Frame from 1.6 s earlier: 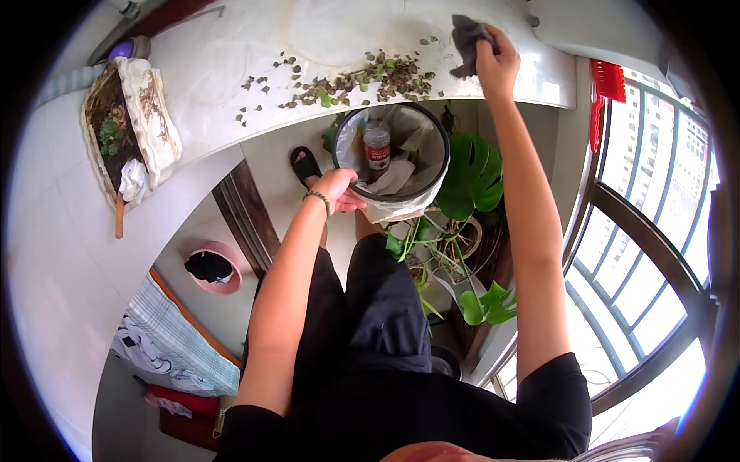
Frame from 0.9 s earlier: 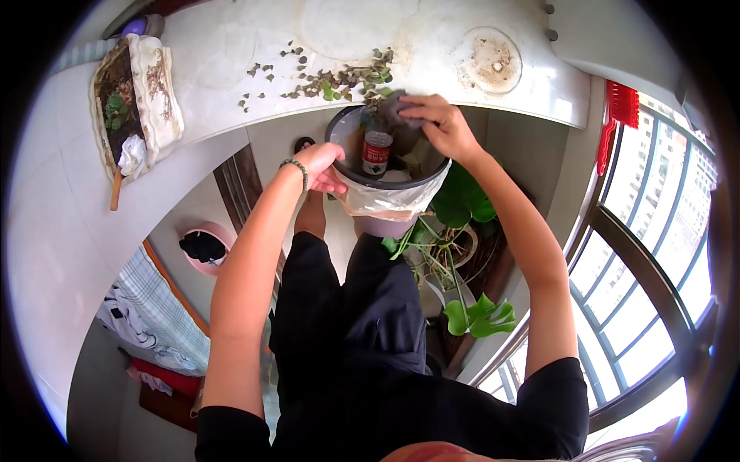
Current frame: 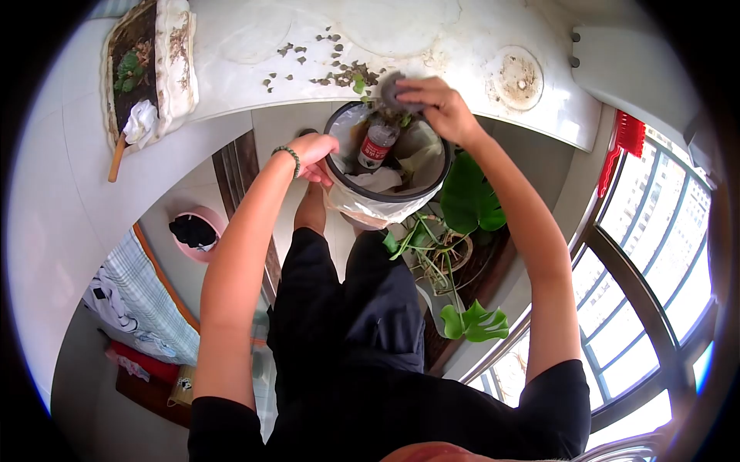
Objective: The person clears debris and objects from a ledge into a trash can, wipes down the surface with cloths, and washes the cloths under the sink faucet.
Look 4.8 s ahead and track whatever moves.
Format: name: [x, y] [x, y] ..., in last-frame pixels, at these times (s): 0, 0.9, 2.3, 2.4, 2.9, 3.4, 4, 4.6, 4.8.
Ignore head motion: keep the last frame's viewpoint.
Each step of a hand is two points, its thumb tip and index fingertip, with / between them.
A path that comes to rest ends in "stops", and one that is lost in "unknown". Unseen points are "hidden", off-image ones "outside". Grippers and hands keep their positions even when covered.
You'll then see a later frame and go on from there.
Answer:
lined trash can with black rim: [386, 156] [350, 157] [289, 159] [287, 158] [273, 183] [269, 147] stops
gray cleaning cloth: [395, 92] [353, 126] [288, 159] [289, 154] [305, 192] [381, 188] [441, 124] [395, 60] [364, 58]
pile of leaf debris: [345, 75] [277, 118] [277, 118] [277, 118] hidden hidden hidden hidden hidden
left hand: [338, 148]/[336, 164] [300, 150]/[299, 163] [246, 156]/[245, 168] [246, 159]/[244, 171] [236, 199]/[244, 201] [262, 172]/[273, 178] [258, 210]/[256, 207] [277, 323]/[280, 319] [322, 349]/[325, 349]
right hand: [434, 108]/[403, 98] [388, 125]/[351, 120] [310, 156]/[280, 159] [313, 159]/[283, 156] [314, 192]/[305, 178] [391, 186]/[388, 176] [467, 130]/[464, 112] [394, 67]/[397, 37] [356, 43]/[348, 27]

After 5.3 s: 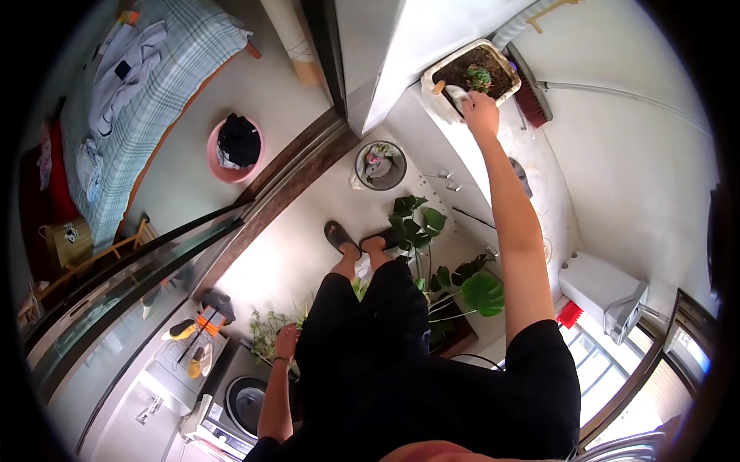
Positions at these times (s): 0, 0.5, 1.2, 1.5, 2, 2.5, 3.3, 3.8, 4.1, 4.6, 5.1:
crumpled white tissue: [457, 97] [393, 170] [387, 164] [387, 164] [387, 164] [387, 164] [387, 164] hidden hidden hidden hidden
small trowel with wooden handle: [439, 87] [439, 87] [448, 83] [472, 73] [480, 70] [461, 93] [460, 90] stops
white rectangular planter with succulent: [472, 80] [472, 80] [472, 80] [472, 80] [472, 80] [472, 80] [472, 80] [472, 83] [477, 81] [479, 103] [477, 124]
left hand: [292, 327]/[295, 325] [287, 339]/[289, 337] [449, 86]/[442, 82] [477, 67]/[469, 65] [487, 58]/[474, 62] [451, 102]/[456, 90] [448, 96]/[443, 78] [434, 97]/[439, 101] [446, 89]/[451, 94] [438, 86]/[442, 90] [430, 100]/[438, 107]
right hand: [464, 101]/[468, 97] [397, 174]/[407, 164] [460, 235]/[461, 229] [465, 239]/[464, 237] [458, 206]/[454, 204] [477, 205]/[473, 204] [479, 165]/[473, 166] [528, 85]/[517, 83] [532, 81]/[517, 72] [539, 117]/[517, 110] [525, 123]/[506, 119]

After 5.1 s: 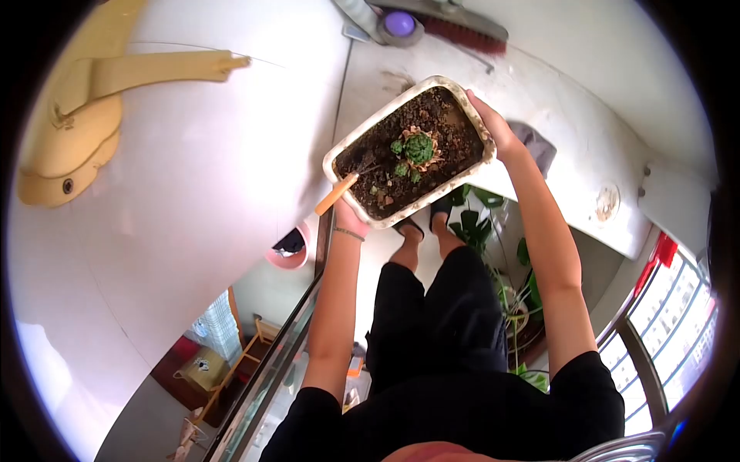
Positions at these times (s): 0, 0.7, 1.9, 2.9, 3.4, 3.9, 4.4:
white rectangular planter with succulent: [409, 151] [421, 302] [457, 244] stops
broom with red bristles: [451, 18] [451, 18] [451, 18] [451, 18] [446, 13] [543, 22] [581, 261]
left hand: [341, 172]/[362, 162] [378, 276]/[387, 276] [433, 225]/[439, 228] [353, 289]/[348, 271] [315, 294]/[308, 277] [317, 314]/[308, 292] [314, 309]/[311, 286]
right hand: [469, 90]/[445, 100] [472, 301]/[453, 293] [483, 255]/[487, 254] [489, 239]/[497, 225] unknown

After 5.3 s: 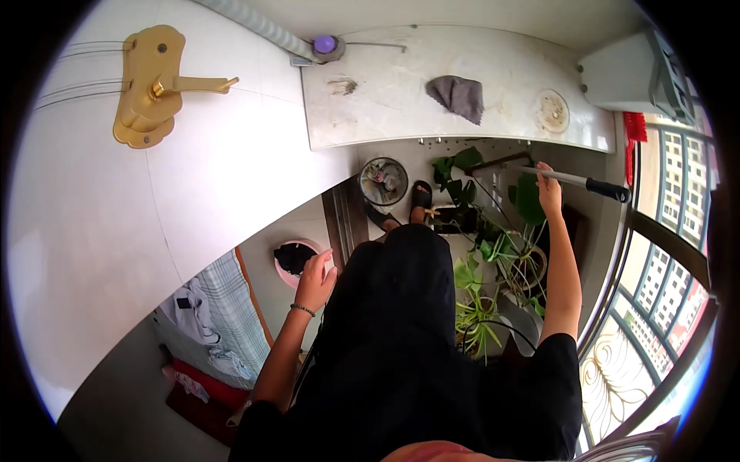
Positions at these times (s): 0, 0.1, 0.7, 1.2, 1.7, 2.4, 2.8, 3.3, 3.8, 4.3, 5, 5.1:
broom with red bristles: [503, 165] [501, 160] [491, 159] [592, 155] [583, 163] [512, 158] [512, 161] [502, 182] stops
purple ball: [325, 44] [325, 44] [325, 44] [325, 43] [302, 34] [330, 41] [328, 41] [338, 42] [487, 58] [599, 117] stops
small gray cup: [328, 52] [328, 52] [328, 52] [328, 52] [328, 52] [336, 45] [335, 47] [345, 45] [490, 65] [596, 123] [591, 117] [591, 117]
left hand: [333, 270]/[330, 252] [336, 271]/[332, 254] [355, 163]/[345, 148] [343, 51]/[306, 44] [314, 31]/[293, 33] [350, 46]/[321, 29] [347, 47]/[318, 28] [355, 48]/[331, 26] [490, 72]/[494, 43] [592, 126]/[601, 105] [548, 101]/[549, 86] [500, 88]/[500, 76]
right hand: [540, 173]/[541, 163] [540, 168]/[541, 160] [530, 156]/[533, 152] [541, 150]/[545, 150] [572, 156]/[575, 158] [563, 149]/[568, 153] [557, 150]/[567, 152] [558, 149]/[575, 154] [486, 169]/[496, 157] [496, 227]/[507, 217] [511, 204]/[515, 196] [511, 191]/[512, 187]

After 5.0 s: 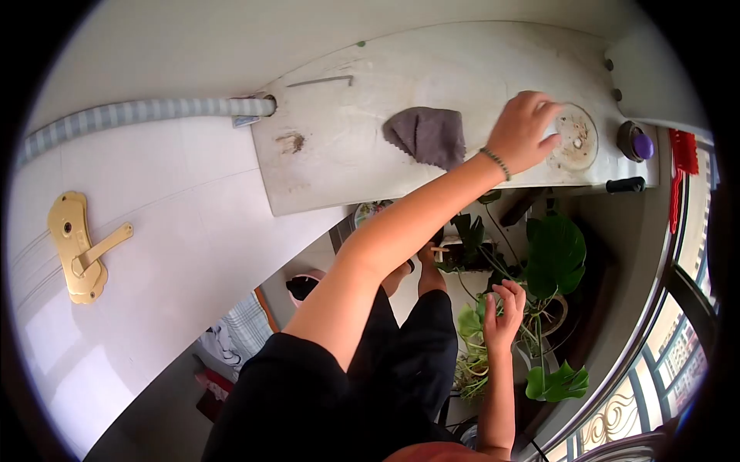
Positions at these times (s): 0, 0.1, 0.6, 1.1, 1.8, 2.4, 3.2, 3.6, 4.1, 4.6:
L-shaped metal rod: [321, 80] [321, 80] [323, 80] [337, 81] [328, 128] [317, 112] [331, 116] stops
pink seed packet: hidden hidden hidden hidden hidden hidden [280, 76] [305, 86] [297, 91] [297, 91]
blue-gray seed packet: [244, 120] [244, 120] [244, 120] [244, 120] [244, 120] [244, 120] [244, 120] [244, 120] [240, 118] [230, 134]
left hand: [558, 139]/[560, 112] [470, 131]/[467, 111] [320, 303]/[317, 294] [323, 320]/[318, 309] [320, 331]/[316, 319] [312, 344]/[309, 335] [316, 344]/[313, 334] [315, 341]/[313, 331] [312, 343]/[310, 333] [307, 339]/[305, 329]
right hand: [490, 298]/[498, 288] [488, 287]/[490, 281] [341, 86]/[345, 76] [353, 86]/[356, 78] [333, 155]/[337, 154] [307, 117]/[310, 109] [299, 62]/[308, 59] [315, 71]/[322, 63] [241, 131]/[242, 130] [227, 141]/[229, 137]

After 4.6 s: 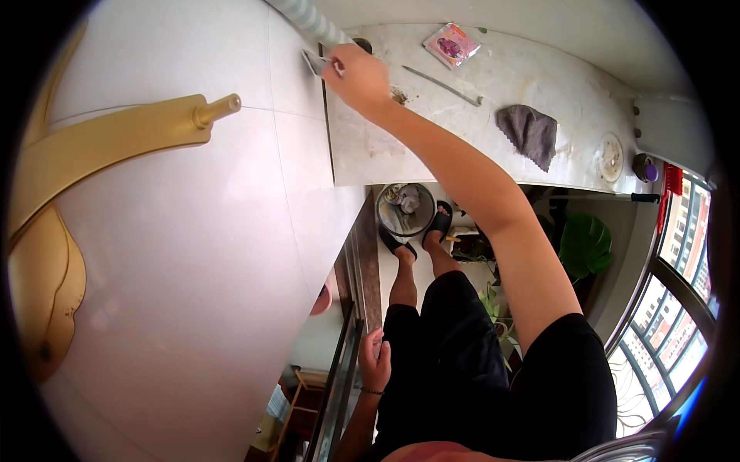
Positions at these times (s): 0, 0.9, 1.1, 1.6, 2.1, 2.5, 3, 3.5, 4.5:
gray cleaning cloth: [530, 133] [530, 133] [530, 133] [530, 133] [530, 133] [530, 133] [546, 131] [499, 103] [611, 167]
L-shaped metal rod: [443, 84] [443, 84] [443, 84] [443, 84] [443, 84] [443, 84] [443, 84] [443, 84] [615, 130]
pink seed packet: [452, 46] [426, 48] [525, 57] [676, 206] [664, 181] [664, 181] hidden hidden hidden
blue-gray seed packet: [316, 64] [443, 51] [516, 73] [674, 214] [661, 186] [661, 186] hidden hidden hidden
left hand: [386, 341]/[381, 330] [405, 334]/[401, 322] [414, 330]/[411, 316] [445, 314]/[445, 299] [468, 312]/[468, 296] [453, 324]/[451, 308] [426, 342]/[421, 328] [418, 344]/[412, 331] [431, 324]/[427, 310]
right hand: [330, 65]/[333, 62] [458, 55]/[468, 48] [531, 80]/[534, 78] [673, 218]/[674, 221] [663, 200]/[660, 207] [665, 239]/[672, 229] [536, 145]/[546, 125] [493, 106]/[488, 93] [613, 155]/[606, 151]

